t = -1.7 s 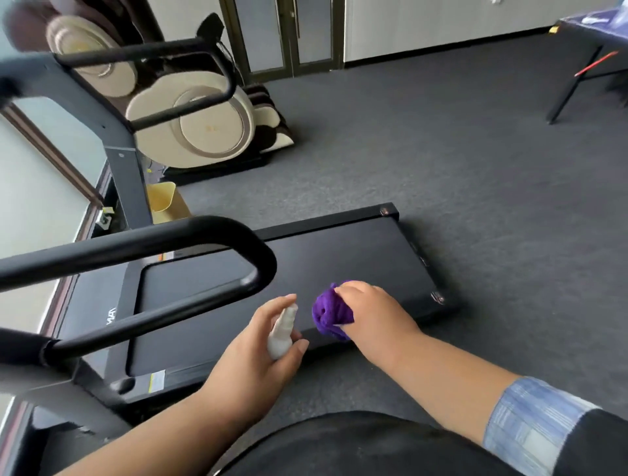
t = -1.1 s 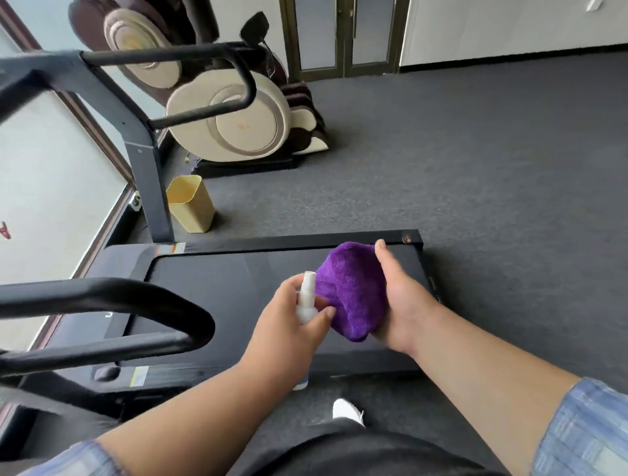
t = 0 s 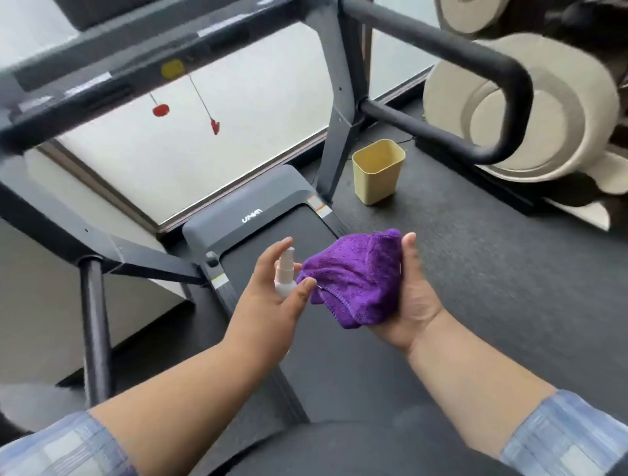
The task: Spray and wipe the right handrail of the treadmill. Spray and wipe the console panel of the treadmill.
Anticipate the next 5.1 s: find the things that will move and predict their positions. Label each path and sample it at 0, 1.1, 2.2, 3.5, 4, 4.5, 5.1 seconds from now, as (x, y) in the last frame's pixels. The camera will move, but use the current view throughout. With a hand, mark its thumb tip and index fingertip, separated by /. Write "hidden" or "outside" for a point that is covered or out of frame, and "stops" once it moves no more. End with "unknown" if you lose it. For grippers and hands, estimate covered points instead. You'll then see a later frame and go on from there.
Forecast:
small white spray bottle: (285, 278) (87, 123) (125, 4) (55, 50) (12, 79) outside outside
purple cloth: (355, 278) (182, 79) outside (84, 57) (71, 75) outside outside
left hand: (314, 282)/(293, 245) (122, 121)/(72, 81) (144, 12)/outside (71, 42)/(43, 42) (33, 77)/outside outside outside
right hand: (404, 235)/(339, 249) (190, 6)/(152, 66) outside (89, 86)/(79, 65) (88, 106)/(62, 75) outside outside

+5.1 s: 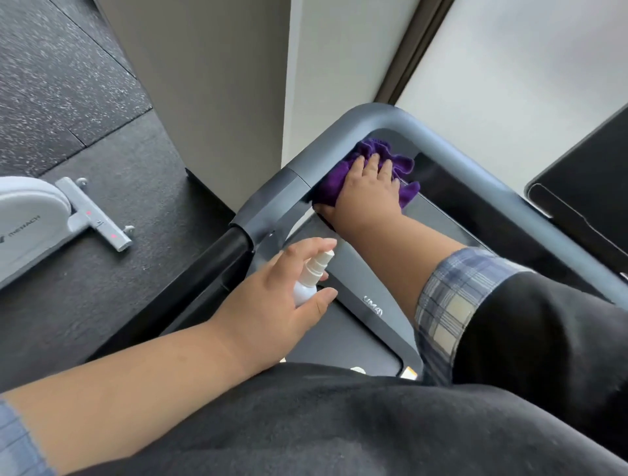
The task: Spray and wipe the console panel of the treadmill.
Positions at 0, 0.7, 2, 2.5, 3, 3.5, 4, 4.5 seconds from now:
small white spray bottle: (308, 282) (317, 284) (446, 321) (620, 421) outside outside outside outside
purple cloth: (365, 177) (371, 178) (472, 260) (627, 395) outside outside outside outside
left hand: (332, 295)/(334, 244) (336, 301)/(347, 253) (449, 342)/(493, 307) (623, 449)/outside outside outside outside outside
right hand: (314, 203)/(365, 154) (315, 202)/(367, 157) (430, 256)/(456, 227) (604, 390)/(609, 355) (597, 393)/(627, 365) outside outside outside

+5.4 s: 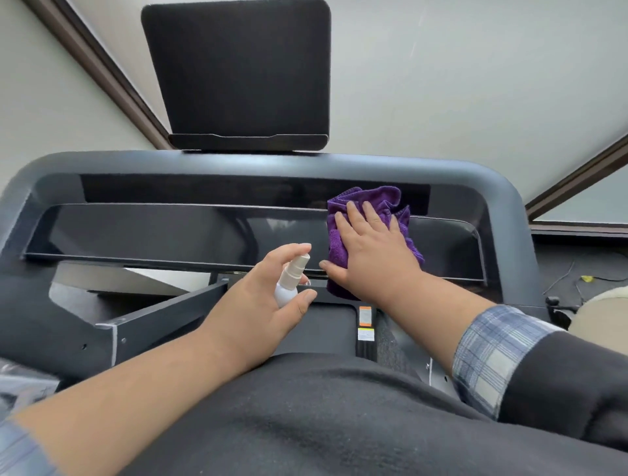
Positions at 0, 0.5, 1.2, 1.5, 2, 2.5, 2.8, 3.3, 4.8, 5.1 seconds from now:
small white spray bottle: (289, 283) (184, 280) outside outside outside outside outside outside (277, 298) (309, 296)
purple cloth: (369, 232) (287, 225) (165, 222) (104, 219) (58, 223) (52, 227) (60, 222) (138, 226) (339, 235) (378, 235)
left hand: (309, 296)/(310, 249) (210, 290)/(195, 245) (24, 310)/outside outside outside outside (4, 309)/outside (25, 301)/outside (300, 308)/(298, 265) (329, 307)/(331, 263)
right hand: (321, 260)/(339, 208) (235, 257)/(264, 205) (112, 251)/(156, 200) (50, 262)/(93, 202) (68, 288)/(39, 220) (22, 270)/(32, 219) (41, 272)/(54, 221) (95, 255)/(139, 208) (295, 259)/(319, 217) (343, 253)/(364, 214)

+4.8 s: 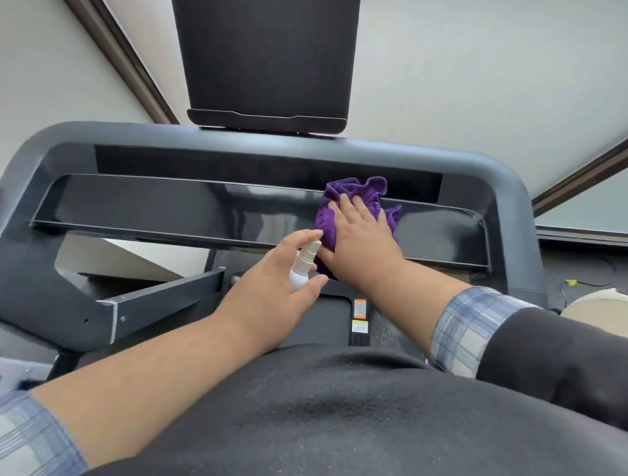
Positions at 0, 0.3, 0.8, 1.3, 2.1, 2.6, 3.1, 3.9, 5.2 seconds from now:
small white spray bottle: (301, 268) (332, 266) (290, 260) (119, 270) outside outside (29, 201) (98, 193) (370, 217)
purple cloth: (355, 216) (392, 218) (372, 214) (226, 200) (68, 191) (125, 193) (106, 219) (120, 256) (381, 270)
left hand: (321, 279)/(324, 236) (349, 279)/(357, 235) (311, 270)/(308, 226) (149, 274)/(126, 231) outside (19, 262)/outside (51, 205)/(32, 174) (112, 199)/(101, 165) (375, 223)/(382, 201)
right hand: (313, 236)/(335, 199) (359, 233)/(379, 198) (329, 230)/(359, 192) (178, 237)/(213, 181) (27, 231)/(54, 177) (89, 231)/(121, 186) (88, 221)/(109, 210) (90, 261)/(128, 253) (368, 276)/(364, 254)

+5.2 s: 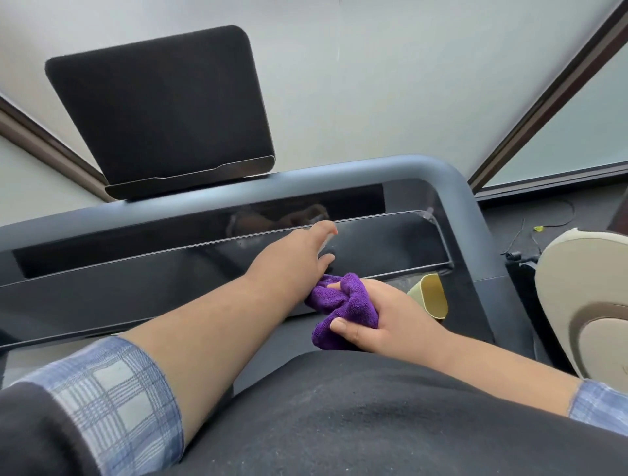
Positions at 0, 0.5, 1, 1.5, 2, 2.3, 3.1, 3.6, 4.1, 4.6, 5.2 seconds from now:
small white spray bottle: (323, 247) (300, 260) (286, 268) (274, 275) (198, 304) (123, 330) outside outside outside outside outside
purple cloth: (343, 308) (398, 226) (343, 227) (379, 227) (272, 243) (270, 242) (154, 269) (53, 288) outside (19, 311) outside
left hand: (330, 251)/(330, 229) (312, 264)/(309, 229) (304, 276)/(293, 235) (292, 284)/(280, 246) (225, 308)/(195, 273) (157, 325)/(115, 298) (13, 371)/outside outside outside outside outside
right hand: (330, 321)/(324, 293) (377, 240)/(387, 207) (303, 273)/(327, 214) (337, 265)/(356, 211) (237, 294)/(259, 227) (230, 306)/(258, 229) (112, 334)/(155, 250) (15, 360)/(55, 270) outside outside/(16, 305) outside

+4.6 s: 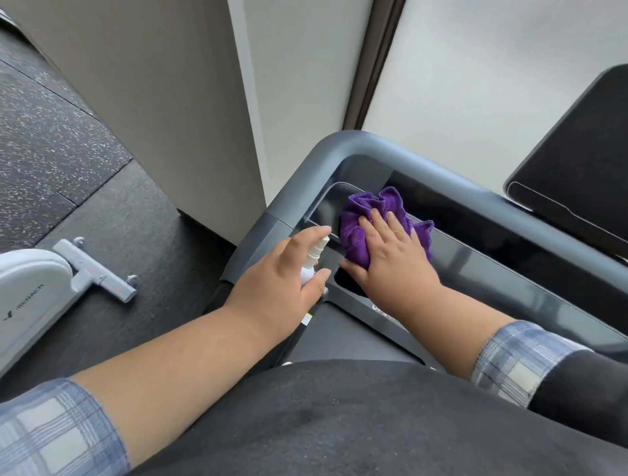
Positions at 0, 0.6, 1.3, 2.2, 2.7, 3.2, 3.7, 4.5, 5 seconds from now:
small white spray bottle: (310, 263) (324, 270) (315, 273) (509, 339) outside outside outside outside (476, 355)
purple cloth: (381, 228) (358, 223) (359, 197) (540, 295) outside outside outside outside (519, 293)
left hand: (325, 274)/(326, 229) (339, 284)/(341, 239) (331, 285)/(333, 240) (514, 354)/(539, 313) outside outside outside outside (479, 368)/(506, 328)
right hand: (341, 259)/(364, 214) (327, 266)/(339, 217) (312, 223)/(334, 180) (496, 320)/(508, 271) outside outside outside (613, 390)/outside (447, 327)/(495, 265)

